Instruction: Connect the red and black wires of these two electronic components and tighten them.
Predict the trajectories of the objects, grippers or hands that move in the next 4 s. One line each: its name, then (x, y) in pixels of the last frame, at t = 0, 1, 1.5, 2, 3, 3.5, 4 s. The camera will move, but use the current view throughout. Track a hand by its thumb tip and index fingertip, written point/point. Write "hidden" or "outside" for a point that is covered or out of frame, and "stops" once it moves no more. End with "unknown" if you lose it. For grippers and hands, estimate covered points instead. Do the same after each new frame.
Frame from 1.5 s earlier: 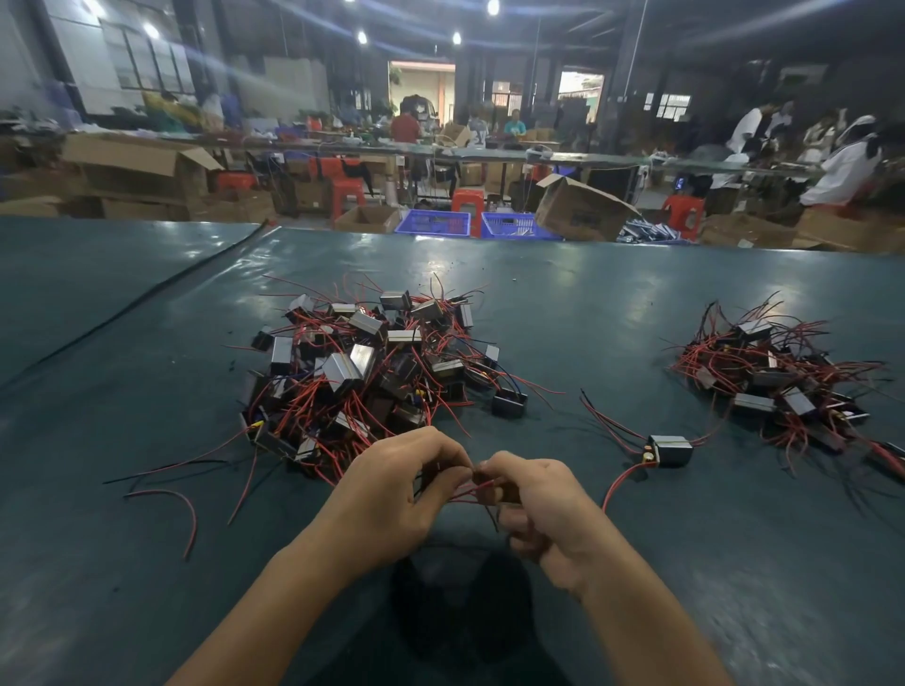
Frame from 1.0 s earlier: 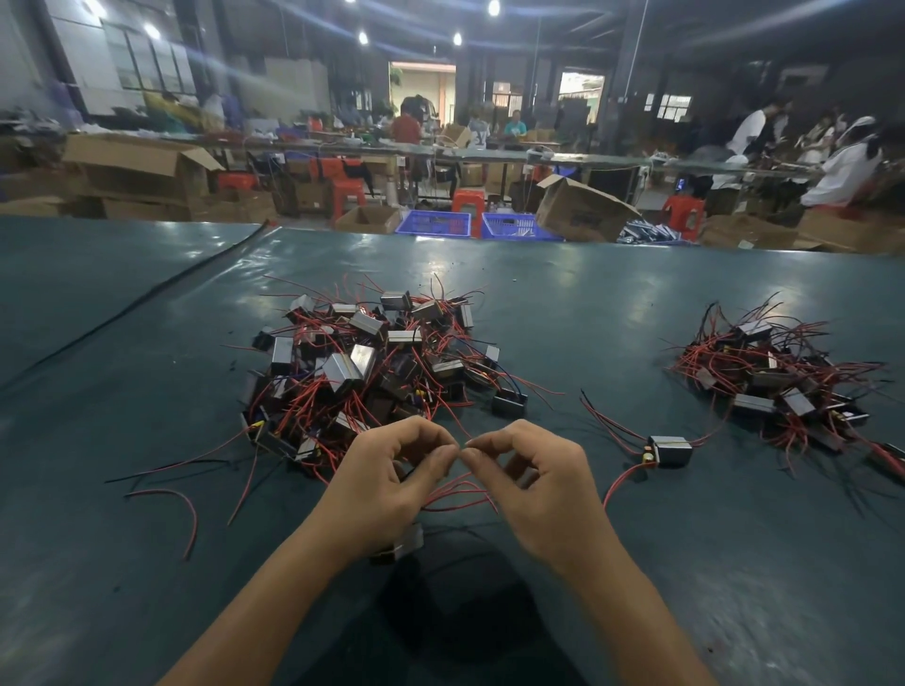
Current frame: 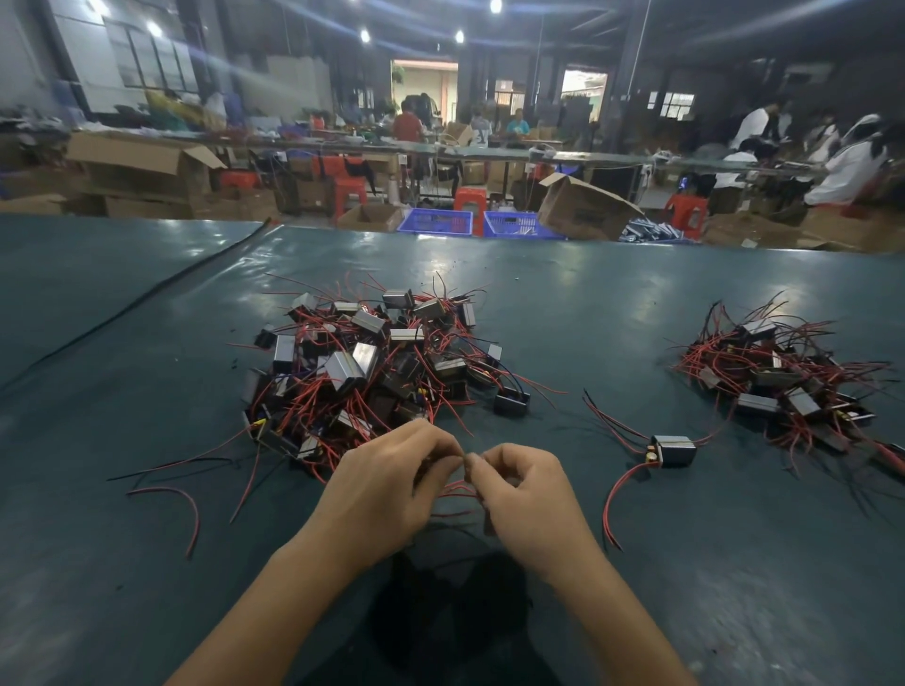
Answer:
black and silver module with red and black wires: hidden hidden (412, 535) (405, 535) (393, 537) (408, 532) (418, 540)
left hand: (459, 460)/(458, 460) (466, 464)/(467, 463) (456, 443)/(460, 446) (455, 457)/(457, 456) (458, 461)/(460, 471) (446, 434)/(452, 435) (410, 404)/(422, 412)
right hand: (465, 453)/(470, 491) (472, 458)/(479, 473) (468, 442)/(469, 429) (464, 455)/(467, 483) (452, 465)/(459, 465) (488, 423)/(480, 430) (502, 416)/(501, 459)

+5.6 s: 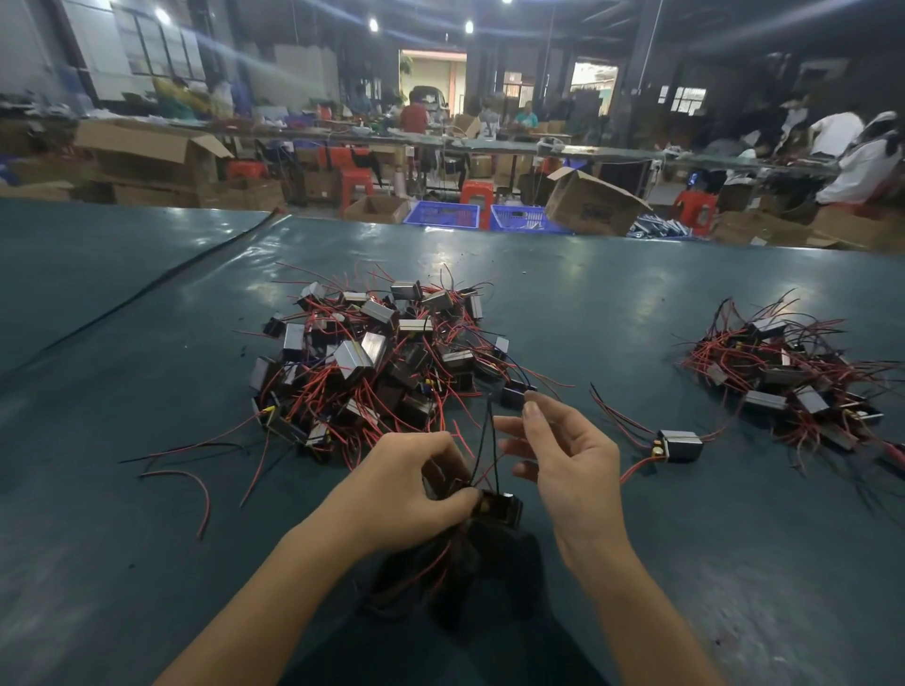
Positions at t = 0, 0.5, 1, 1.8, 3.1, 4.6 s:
black and silver module with red and black wires: (460, 498) (444, 512) (437, 521) (428, 501) (428, 521) hidden
black and silver module with red and black wires: (498, 511) (483, 504) (491, 508) (489, 500) (453, 516) (455, 533)
left hand: (477, 490)/(466, 482) (456, 464)/(455, 468) (469, 435)/(450, 454) (438, 399)/(444, 406) (464, 424)/(482, 410) (481, 445)/(483, 437)
right hand: (527, 405)/(519, 396) (476, 451)/(462, 443) (480, 450)/(471, 441) (515, 412)/(516, 412) (473, 430)/(474, 418) (489, 430)/(481, 418)

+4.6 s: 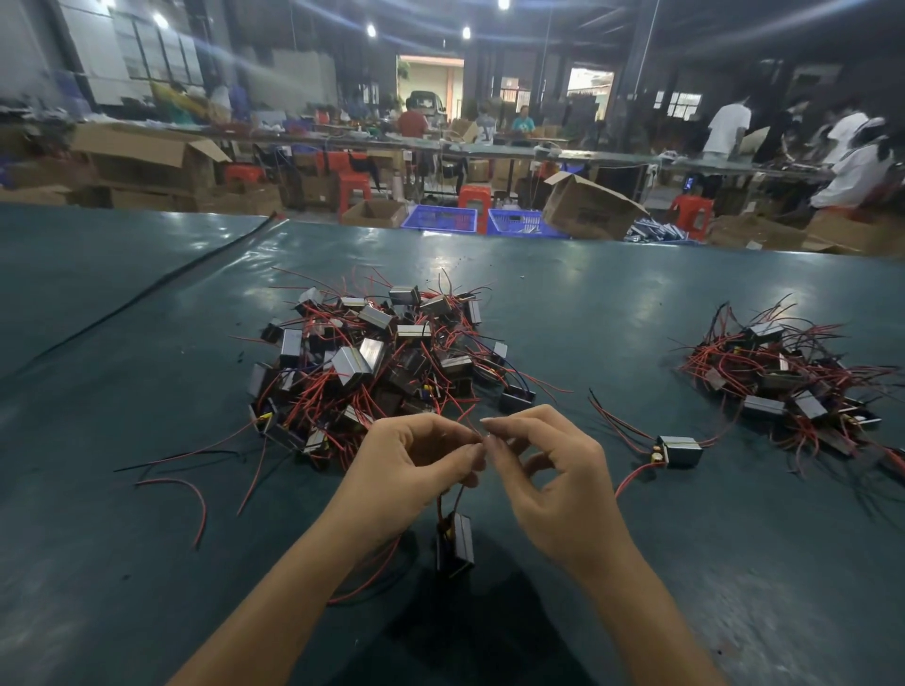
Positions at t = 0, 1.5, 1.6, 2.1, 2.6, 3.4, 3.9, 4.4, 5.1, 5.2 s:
black and silver module with red and black wires: (454, 543) (472, 526) (472, 526) (467, 528) (466, 530) (457, 535) (442, 542) (444, 542) (432, 545) (434, 548)
left hand: (479, 453)/(481, 445) (465, 426)/(475, 418) (462, 427)/(474, 419) (468, 438)/(470, 429) (475, 448)/(483, 449) (477, 449)/(484, 451) (482, 467)/(479, 464) (470, 447)/(476, 451) (482, 466)/(476, 463) (485, 469)/(479, 467)
right hand: (488, 438)/(479, 426) (472, 436)/(469, 417) (474, 437)/(467, 410) (474, 436)/(463, 421) (481, 437)/(479, 422) (487, 446)/(481, 446) (492, 461)/(505, 495) (479, 444)/(476, 435) (484, 456)/(494, 481) (492, 458)/(504, 488)

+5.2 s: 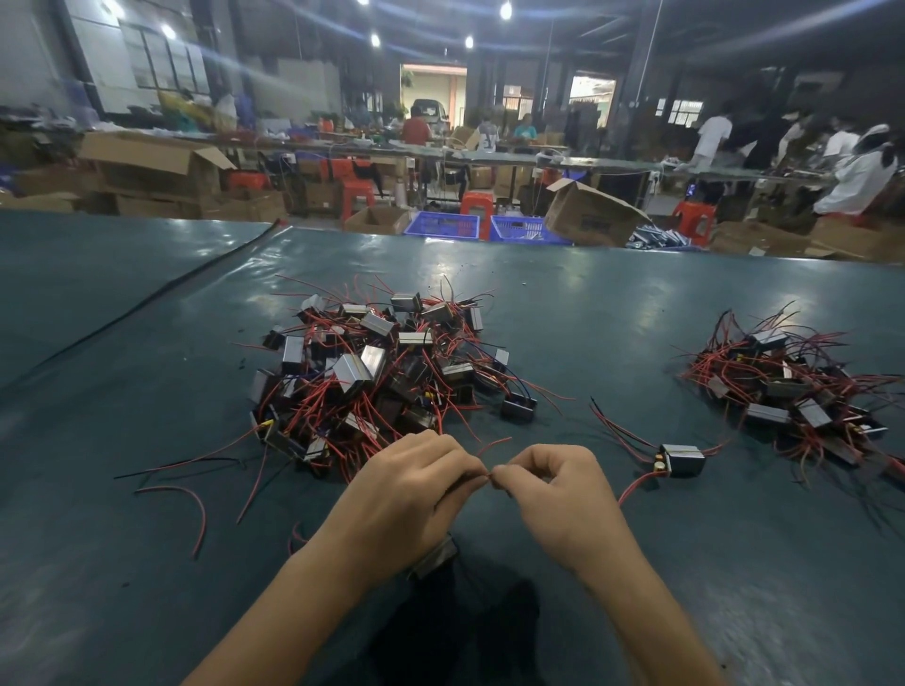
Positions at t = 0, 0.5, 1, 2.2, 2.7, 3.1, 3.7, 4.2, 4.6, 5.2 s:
black and silver module with red and black wires: (434, 557) (450, 535) (437, 549) (423, 561) (432, 548) (428, 549) (422, 549) (405, 563) (412, 546) (413, 542)
left hand: (486, 478)/(480, 475) (466, 444)/(469, 449) (470, 457)/(475, 466) (473, 468)/(477, 474) (468, 459)/(472, 461) (465, 461)/(470, 472) (470, 466)/(471, 471) (478, 481)/(474, 477) (463, 460)/(465, 473) (467, 467)/(470, 469)
right hand: (494, 466)/(505, 497) (501, 439)/(493, 429) (479, 452)/(477, 453) (478, 468)/(484, 479) (478, 459)/(480, 470) (472, 470)/(471, 468) (475, 472)/(476, 488) (485, 482)/(479, 510) (470, 474)/(466, 472) (471, 465)/(475, 482)

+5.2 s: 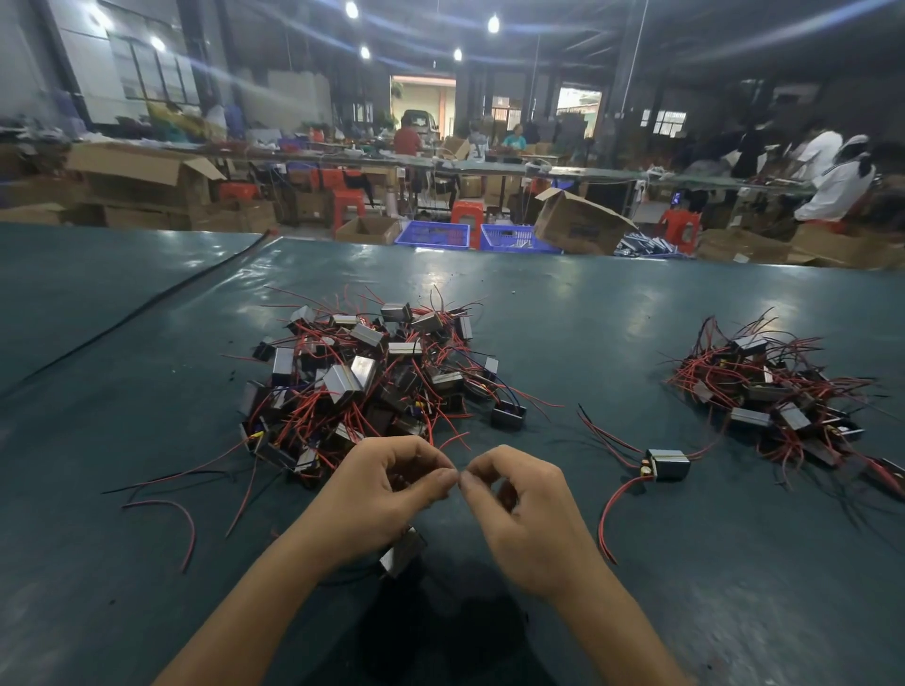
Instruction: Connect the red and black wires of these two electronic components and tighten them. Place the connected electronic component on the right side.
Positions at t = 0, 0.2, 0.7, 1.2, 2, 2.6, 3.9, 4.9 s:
black and silver module with red and black wires: hidden hidden hidden hidden hidden (404, 528) (649, 441) (672, 467)
black and silver module with red and black wires: (402, 552) (397, 549) (399, 555) (400, 561) (412, 554) (420, 552) (597, 444) (627, 465)
left hand: (455, 476)/(458, 478) (451, 478)/(456, 475) (466, 485)/(461, 483) (451, 472)/(457, 478) (459, 471)/(459, 459) (449, 450)/(449, 450) (399, 436)/(407, 421) (395, 472)/(402, 464)
right hand: (458, 474)/(463, 490) (454, 475)/(455, 500) (469, 487)/(465, 500) (456, 480)/(457, 479) (469, 461)/(466, 483) (469, 451)/(471, 444) (624, 402)/(632, 394) (480, 433)/(496, 400)

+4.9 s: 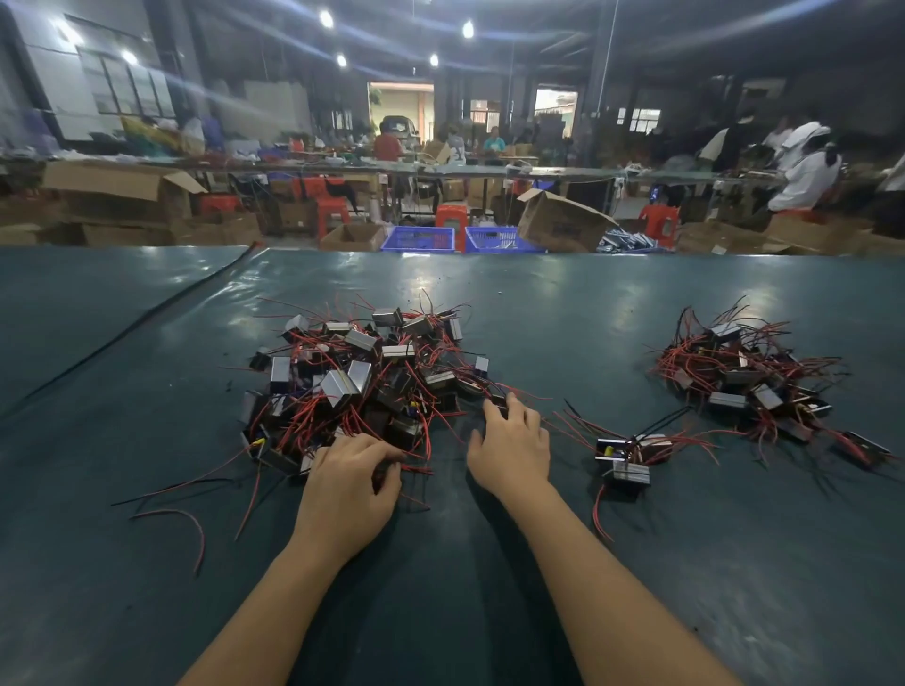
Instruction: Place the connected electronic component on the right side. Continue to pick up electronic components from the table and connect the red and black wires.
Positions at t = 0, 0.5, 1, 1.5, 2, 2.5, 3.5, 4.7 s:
black module with thin wires: (498, 407) (496, 457) (479, 475) (480, 469) (530, 467) (538, 455) hidden hidden
black module with red and dark wires: hidden hidden (423, 511) (400, 526) (388, 536) (374, 530) (419, 548) (383, 571)
black module with yellow part and red wires: (472, 388) (472, 388) (459, 440) (459, 445) (459, 445) (474, 510) (457, 543) (435, 501)
left hand: (394, 470)/(401, 462) (392, 477)/(399, 468) (433, 451)/(468, 467) (437, 457)/(442, 483) (422, 460)/(427, 471) (414, 447)/(416, 474) (441, 463)/(437, 452) (423, 467)/(401, 451)
right hand: (475, 428)/(488, 397) (485, 452)/(491, 434) (441, 475)/(452, 425) (463, 477)/(466, 436) (506, 459)/(521, 443) (458, 461)/(450, 445) (463, 441)/(484, 488) (468, 455)/(468, 457)

